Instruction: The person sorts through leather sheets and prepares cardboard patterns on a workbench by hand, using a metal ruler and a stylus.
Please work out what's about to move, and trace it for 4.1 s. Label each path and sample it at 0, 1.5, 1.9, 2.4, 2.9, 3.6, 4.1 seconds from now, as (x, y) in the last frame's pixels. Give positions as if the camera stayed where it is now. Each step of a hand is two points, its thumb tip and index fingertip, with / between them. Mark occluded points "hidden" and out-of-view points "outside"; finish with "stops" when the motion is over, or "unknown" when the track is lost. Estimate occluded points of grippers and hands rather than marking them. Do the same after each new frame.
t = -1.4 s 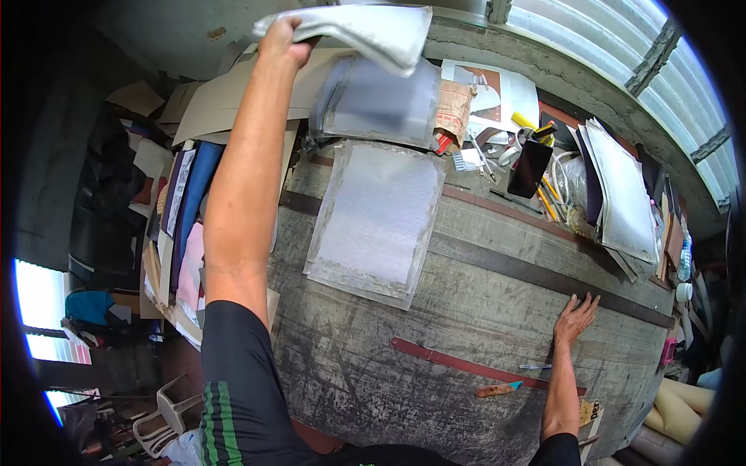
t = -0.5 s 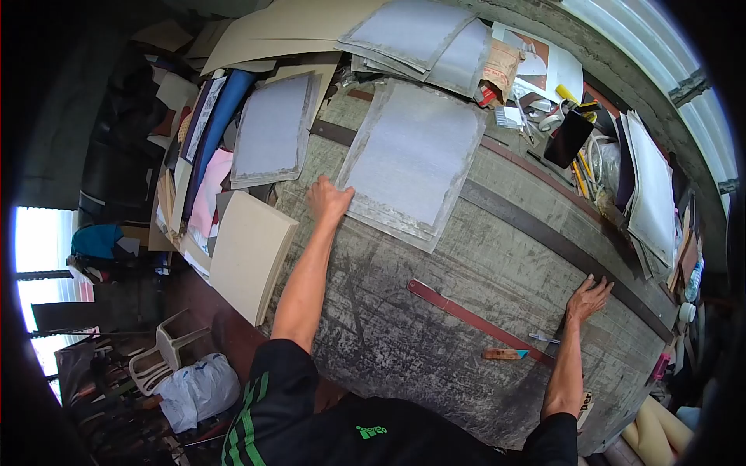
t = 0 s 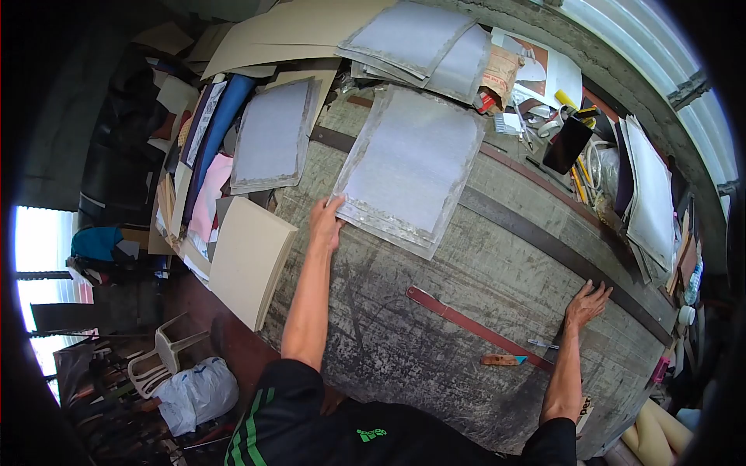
bundle of gray leather sheets: (409, 165) outside (429, 49) stops
left hand: (345, 198)/(342, 196) outside (374, 212)/(373, 205) (342, 337)/(333, 319) (322, 343)/(313, 326) (233, 295)/(232, 299) (226, 296)/(226, 298)

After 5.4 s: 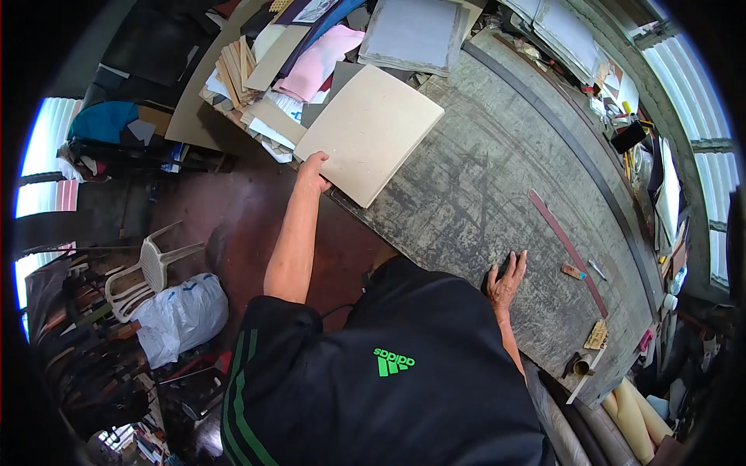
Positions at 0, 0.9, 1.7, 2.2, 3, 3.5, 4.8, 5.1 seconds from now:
stack of beige cardboard sheets: (369, 134) (368, 125) (544, 272) (534, 283) (527, 282) (516, 286) (446, 214) (443, 213)
silver stylus pen: (597, 270) (597, 270) (597, 270) (597, 270) (597, 270) (597, 270) (591, 264) (582, 248)
left hand: (326, 153)/(325, 156) (327, 137)/(326, 129) (517, 277)/(529, 258) (503, 273)/(520, 235) (490, 262)/(499, 247) (480, 258)/(483, 247) (411, 250)/(400, 244) (411, 249)/(400, 242)
right hand: (498, 266)/(514, 252) (499, 267)/(519, 253) (566, 305)/(580, 290) (546, 321)/(580, 305) (546, 319)/(578, 314) (550, 317)/(561, 313) (597, 272)/(599, 264) (582, 263)/(585, 255)

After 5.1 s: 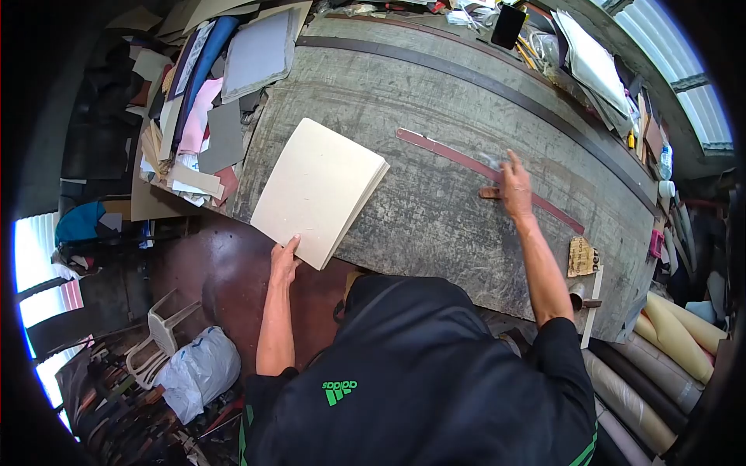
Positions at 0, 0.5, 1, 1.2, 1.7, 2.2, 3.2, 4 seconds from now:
stack of beige cardboard sheets: (318, 192) (322, 188) (339, 207) stops
silver stylus pen: (495, 162) (483, 177) stops
single beige cardboard sheet: hidden hidden hidden hidden hidden (329, 158) (497, 269) (497, 268)
left hand: (298, 236)/(295, 234) (300, 232)/(295, 232) (283, 198)/(258, 192) (285, 171)/(266, 165) (285, 152)/(273, 148) (287, 121)/(282, 113) (533, 242)/(526, 232) (533, 241)/(528, 231)
right hand: (503, 178)/(502, 168) (484, 226)/(488, 218) (526, 315)/(531, 313) (550, 311)/(555, 316) (545, 296)/(556, 304) (547, 307)/(553, 314) (517, 329)/(524, 327) (446, 314)/(448, 311)

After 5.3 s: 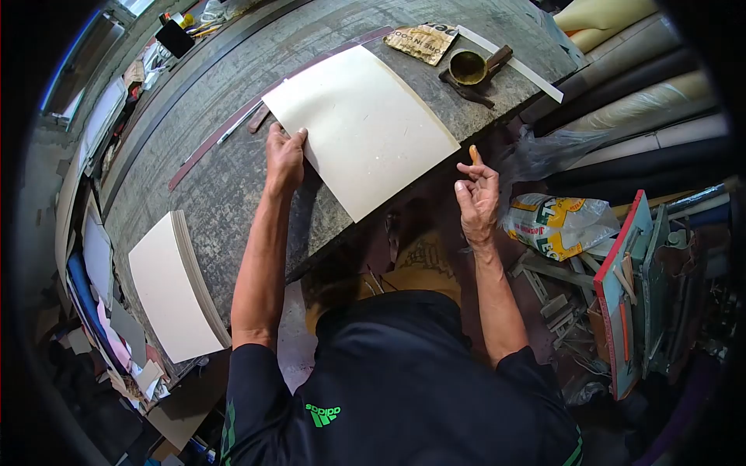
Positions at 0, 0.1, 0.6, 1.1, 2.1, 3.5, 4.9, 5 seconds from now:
single beige cardboard sheet: (361, 128) (359, 124) (356, 123) (358, 124) (310, 196) (352, 150) (359, 154) (358, 152)
left hand: (303, 126)/(296, 118) (302, 128)/(293, 119) (302, 127)/(292, 118) (303, 129)/(293, 119) (204, 252)/(204, 229) (307, 184)/(303, 174) (363, 112)/(336, 83) (365, 110)/(339, 87)
right hand: (459, 184)/(470, 168) (452, 186)/(462, 168) (448, 187)/(448, 167) (380, 240)/(378, 235) (448, 106)/(464, 98) (457, 171)/(463, 157) (494, 139)/(501, 115) (489, 117)/(496, 100)

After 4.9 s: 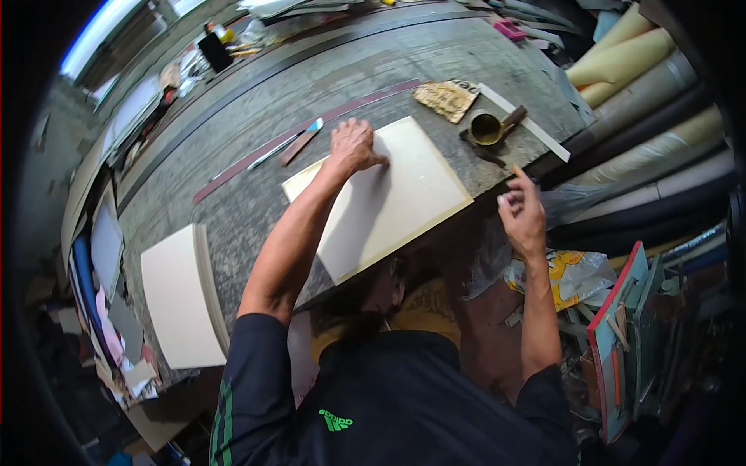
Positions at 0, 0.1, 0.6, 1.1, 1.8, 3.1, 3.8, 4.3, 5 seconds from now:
single beige cardboard sheet: (380, 200) (380, 198) (373, 179) (384, 168) (382, 173) (380, 173) (556, 83) (548, 103) (560, 108)
left hand: (388, 162)/(366, 131) (390, 161)/(368, 134) (375, 132)/(374, 119) (334, 162)/(321, 146) (333, 168)/(318, 152) (330, 171)/(316, 151) (490, 57)/(472, 31) (526, 90)/(507, 84) (326, 92)/(317, 80)
right hand: (503, 199)/(511, 178) (501, 178)/(508, 163) (465, 159)/(479, 153) (529, 222)/(531, 209) (465, 226)/(471, 214) (451, 244)/(451, 231) (510, 297)/(524, 284) (514, 316)/(521, 312) (504, 283)/(508, 277)

